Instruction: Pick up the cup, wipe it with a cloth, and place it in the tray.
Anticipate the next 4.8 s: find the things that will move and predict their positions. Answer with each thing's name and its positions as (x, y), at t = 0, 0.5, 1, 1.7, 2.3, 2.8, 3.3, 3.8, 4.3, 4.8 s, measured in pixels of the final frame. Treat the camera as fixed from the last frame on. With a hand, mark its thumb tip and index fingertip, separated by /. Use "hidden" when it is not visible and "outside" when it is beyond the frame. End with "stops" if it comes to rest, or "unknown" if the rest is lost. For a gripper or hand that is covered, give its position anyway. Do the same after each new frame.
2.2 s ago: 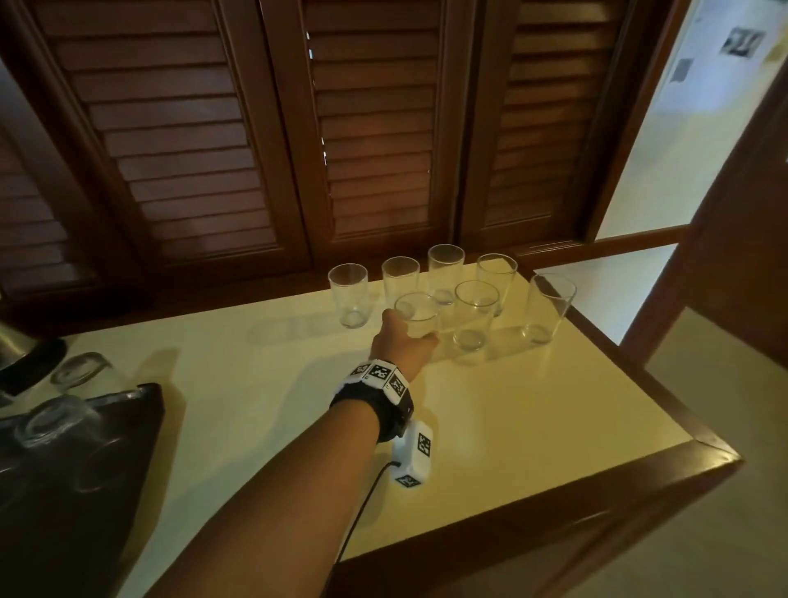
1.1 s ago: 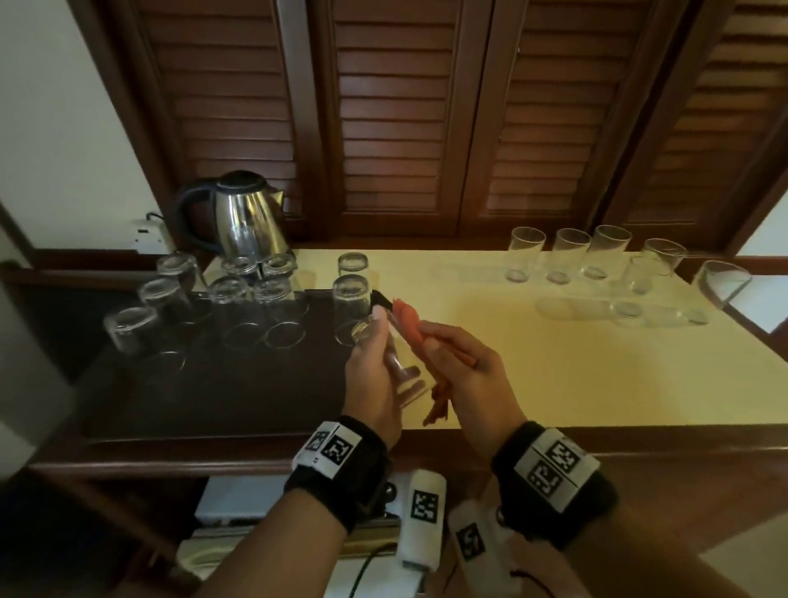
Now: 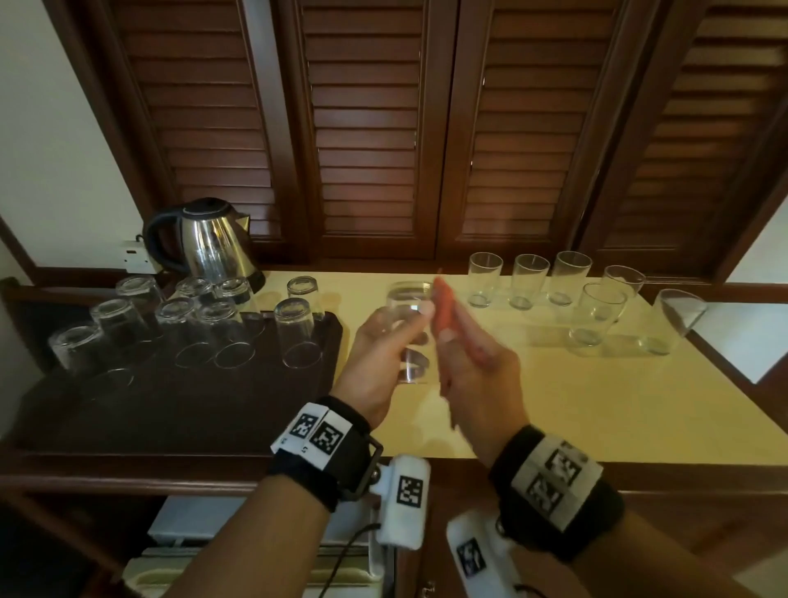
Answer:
clear drinking glass: (411, 333) (445, 348) (443, 331) (426, 338) (435, 342) (436, 345) (431, 344) (414, 343) (415, 324) (414, 319)
orange-red cloth: (445, 316) (483, 309) (480, 296) (454, 324) (473, 309) (468, 317) (460, 317) (445, 319) (450, 314) (451, 313)
left hand: (422, 301)/(429, 311) (458, 313)/(452, 323) (447, 300)/(448, 311) (422, 296)/(434, 314) (441, 308)/(439, 315) (433, 309)/(439, 321) (432, 304)/(441, 321) (416, 299)/(431, 314) (409, 287)/(432, 302) (423, 279)/(436, 297)
right hand: (446, 331)/(447, 286) (479, 326)/(478, 287) (471, 310)/(482, 273) (458, 335)/(463, 295) (470, 318)/(475, 277) (468, 331)/(475, 290) (464, 332)/(468, 291) (446, 335)/(450, 288) (449, 336)/(456, 292) (453, 333)/(458, 286)

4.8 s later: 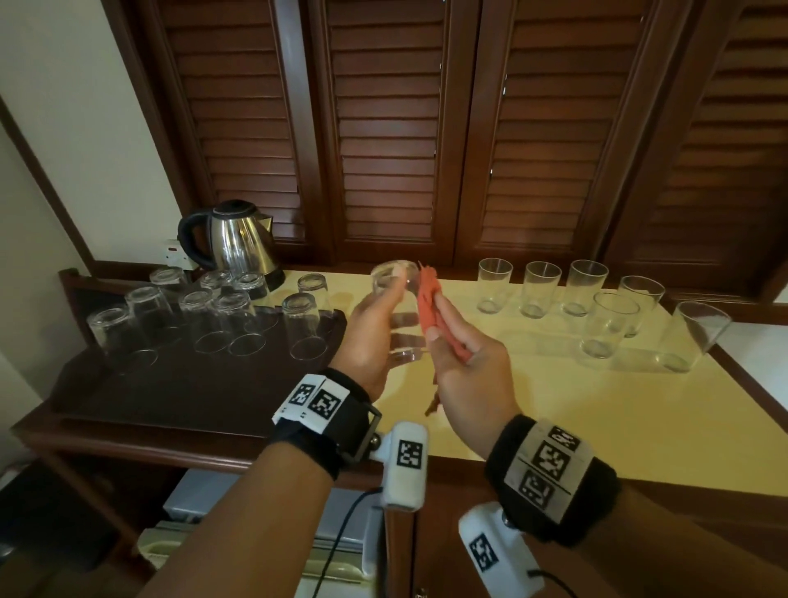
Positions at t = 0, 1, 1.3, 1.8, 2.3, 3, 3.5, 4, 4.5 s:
clear drinking glass: (400, 313) (412, 311) (407, 311) (404, 315) (405, 313) (422, 320) (427, 315) (429, 323) (426, 329)
orange-red cloth: (431, 307) (445, 299) (438, 308) (436, 307) (435, 308) (451, 285) (458, 286) (458, 290) (455, 298)
left hand: (407, 274)/(425, 294) (428, 278)/(439, 292) (417, 276)/(429, 293) (422, 284)/(432, 298) (411, 280)/(427, 296) (422, 290)/(429, 304) (425, 281)/(432, 292) (429, 290)/(438, 301) (424, 293)/(437, 308)
right hand: (432, 326)/(439, 281) (447, 315)/(454, 277) (442, 325)/(452, 283) (443, 322)/(447, 288) (439, 319)/(448, 285) (445, 297)/(455, 265) (453, 298)/(463, 267) (455, 298)/(462, 267) (454, 306)/(463, 276)

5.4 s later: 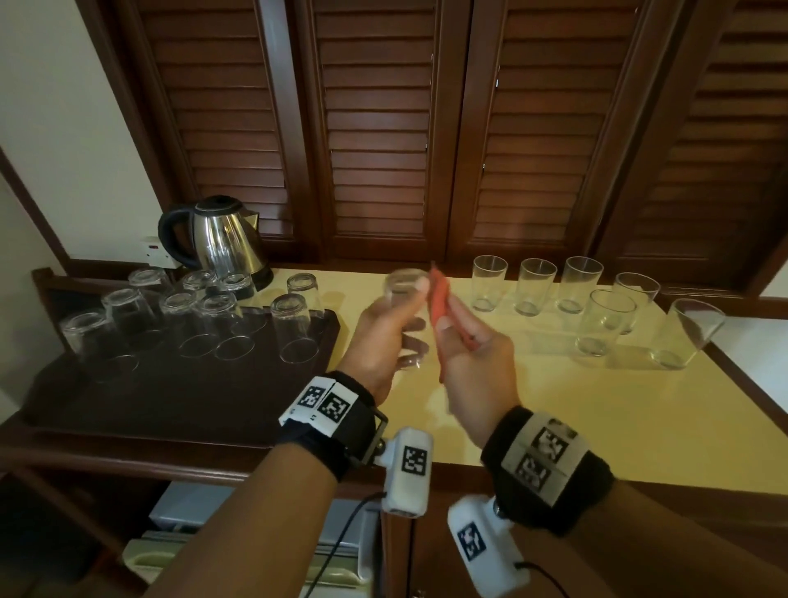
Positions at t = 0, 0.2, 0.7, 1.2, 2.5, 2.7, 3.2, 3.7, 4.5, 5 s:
clear drinking glass: (409, 319) (434, 337) (439, 341) (432, 341) (432, 339) (420, 337) (410, 338) (414, 358) (414, 371) (414, 373)
orange-red cloth: (440, 305) (465, 299) (471, 298) (462, 302) (460, 306) (441, 309) (417, 310) (413, 332) (416, 350) (408, 345)
left hand: (420, 282)/(431, 301) (437, 299)/(439, 311) (440, 305)/(445, 315) (431, 307)/(436, 324) (430, 305)/(435, 317) (422, 293)/(436, 318) (441, 343)/(409, 320) (442, 364)/(409, 317) (436, 383)/(405, 337) (437, 379)/(407, 337)
right hand: (444, 316)/(447, 278) (461, 311)/(465, 278) (466, 313)/(479, 283) (457, 315)/(469, 283) (456, 314)/(464, 285) (445, 322)/(450, 284) (444, 316)/(413, 298) (444, 349)/(411, 340) (448, 364)/(417, 358) (441, 358)/(410, 351)

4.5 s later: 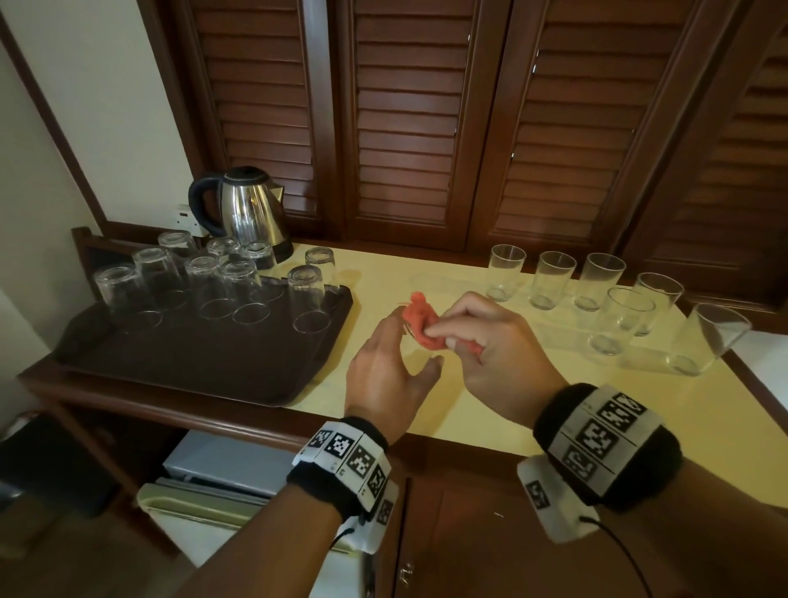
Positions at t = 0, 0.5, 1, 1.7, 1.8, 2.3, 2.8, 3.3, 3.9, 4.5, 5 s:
clear drinking glass: (420, 345) (419, 347) (400, 335) (377, 329) (370, 330) (380, 334) (379, 335) (371, 335) (362, 337) (371, 330) (369, 322)
orange-red cloth: (422, 323) (415, 316) (389, 303) (367, 292) (349, 295) (367, 297) (364, 293) (363, 299) (339, 299) (347, 295) (350, 288)
left hand: (440, 359)/(414, 313) (441, 355)/(415, 312) (419, 346)/(396, 298) (390, 344)/(370, 295) (390, 342)/(368, 289) (394, 349)/(376, 298) (393, 350)/(373, 298) (387, 351)/(367, 300) (383, 350)/(358, 295) (394, 338)/(373, 288) (393, 331)/(373, 285)
right hand: (452, 340)/(422, 331) (446, 332)/(416, 323) (420, 319)/(388, 312) (391, 311)/(366, 299) (369, 314)/(348, 309) (394, 316)/(364, 309) (389, 314)/(361, 307) (389, 318)/(360, 309) (367, 319)/(339, 316) (373, 311)/(347, 312) (377, 303)/(351, 300)

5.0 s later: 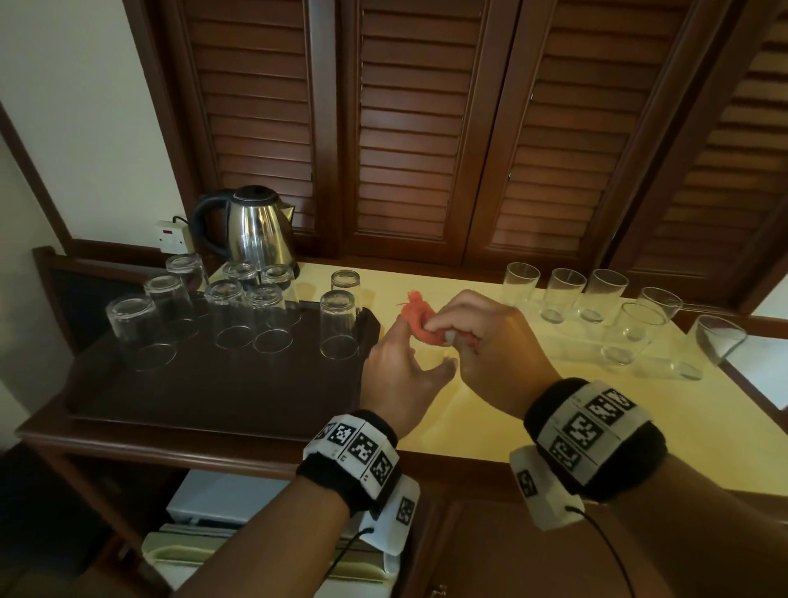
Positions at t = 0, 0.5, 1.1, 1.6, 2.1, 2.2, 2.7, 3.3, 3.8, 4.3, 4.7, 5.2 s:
clear drinking glass: (428, 351) (376, 331) (387, 344) (396, 346) (404, 350) (398, 353) (400, 349) (398, 326) (392, 333) (396, 328) (397, 330) (399, 321)
orange-red cloth: (421, 321) (438, 344) (400, 362) (402, 361) (409, 366) (405, 382) (407, 373) (408, 356) (403, 365) (406, 343) (407, 346) (405, 339)
left hand: (454, 360)/(429, 314) (348, 299)/(356, 310) (381, 321)/(368, 324) (382, 312)/(367, 310) (389, 317)/(372, 322) (391, 319)/(368, 321) (401, 323)/(374, 316) (396, 296)/(370, 296) (394, 308)/(366, 299) (404, 303)/(364, 285) (399, 304)/(367, 294) (392, 287)/(366, 289)
right hand: (449, 335)/(424, 333) (445, 354)/(434, 331) (398, 397)/(370, 335) (395, 404)/(377, 348) (412, 391)/(384, 337) (413, 389)/(372, 352) (407, 397)/(375, 356) (410, 378)/(370, 323) (398, 380)/(361, 334) (396, 378)/(373, 333) (396, 382)/(371, 338) (413, 368)/(362, 319)

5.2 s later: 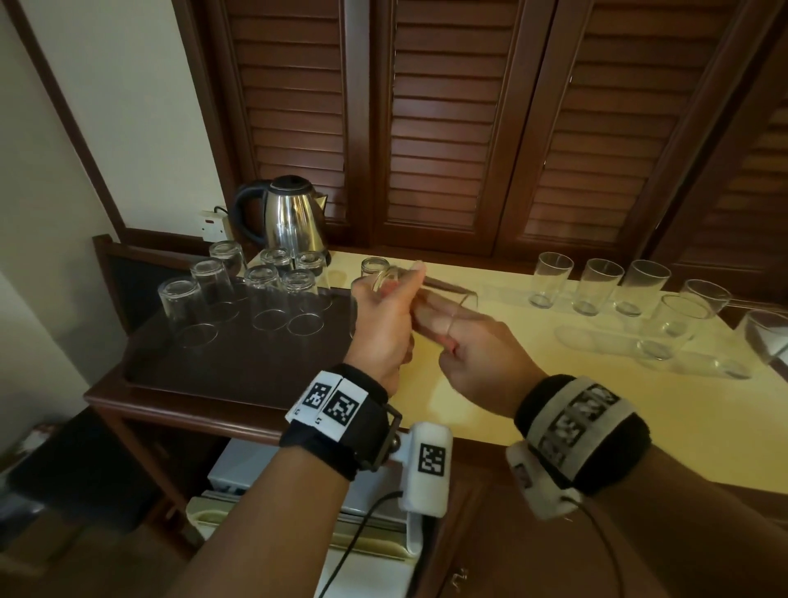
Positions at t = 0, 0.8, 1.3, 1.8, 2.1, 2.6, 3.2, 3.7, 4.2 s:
clear drinking glass: (427, 305) (425, 322) (429, 324) (431, 317) (423, 315) (418, 311) (413, 311) (415, 308) (415, 299)
orange-red cloth: (433, 321) (435, 353) (438, 358) (445, 332) (432, 335) (428, 325) (420, 339) (426, 324) (424, 327)
left hand: (421, 271)/(396, 273) (420, 290)/(395, 283) (426, 294)/(402, 289) (428, 289)/(400, 283) (426, 289)/(395, 278) (418, 279)/(388, 280) (419, 286)/(389, 274) (422, 281)/(389, 270) (420, 271)/(386, 270)
right hand: (441, 350)/(392, 300) (438, 371)/(393, 318) (432, 375)/(395, 322) (439, 374)/(415, 307) (423, 370)/(392, 328) (421, 358)/(390, 307) (414, 357)/(381, 316) (411, 360)/(391, 320) (422, 348)/(385, 297)

